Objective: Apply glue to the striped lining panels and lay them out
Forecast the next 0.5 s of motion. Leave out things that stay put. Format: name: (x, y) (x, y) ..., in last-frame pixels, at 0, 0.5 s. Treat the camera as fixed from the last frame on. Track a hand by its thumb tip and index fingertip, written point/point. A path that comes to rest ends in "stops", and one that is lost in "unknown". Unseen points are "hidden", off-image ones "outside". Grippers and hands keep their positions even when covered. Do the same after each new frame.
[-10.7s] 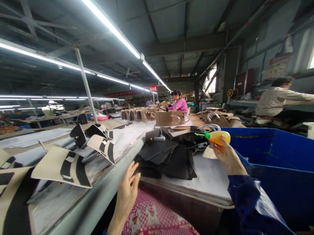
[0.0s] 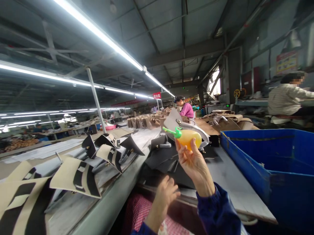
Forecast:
yellow glue bottle with green nozzle: (188, 139) (162, 164)
beige panel with black stripes: (174, 123) (138, 173)
left hand: (170, 176)/(167, 174) (136, 179)/(143, 173)
right hand: (190, 137)/(184, 135) (168, 165)/(159, 158)

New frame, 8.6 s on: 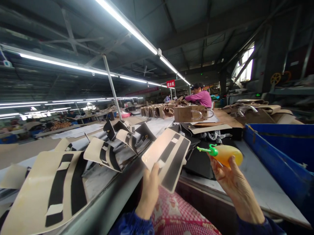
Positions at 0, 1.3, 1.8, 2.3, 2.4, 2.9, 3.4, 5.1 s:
yellow glue bottle with green nozzle: (227, 155) (206, 130) (206, 117) (219, 113) (220, 113) (220, 113) (218, 112) (203, 117)
beige panel with black stripes: (167, 157) hidden (170, 143) (154, 125) stops
beige panel with black stripes: (172, 131) (172, 131) (172, 131) (172, 131) (172, 131) (176, 123) (188, 135) hidden
right hand: (230, 156)/(221, 150) (205, 128)/(203, 130) (206, 115)/(205, 117) (219, 111)/(217, 114) (220, 111)/(218, 114) (221, 111)/(218, 113) (220, 110)/(216, 112) (206, 115)/(200, 117)

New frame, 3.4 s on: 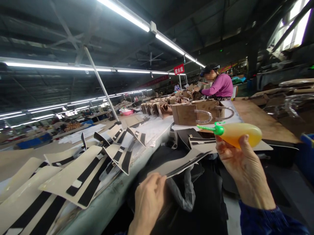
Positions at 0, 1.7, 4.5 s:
yellow glue bottle with green nozzle: (240, 135) (202, 142) (181, 203)
beige panel with black stripes: (179, 163) hidden (172, 157)
right hand: (246, 135)/(235, 130) (205, 143)/(197, 138) (194, 175)/(181, 179)

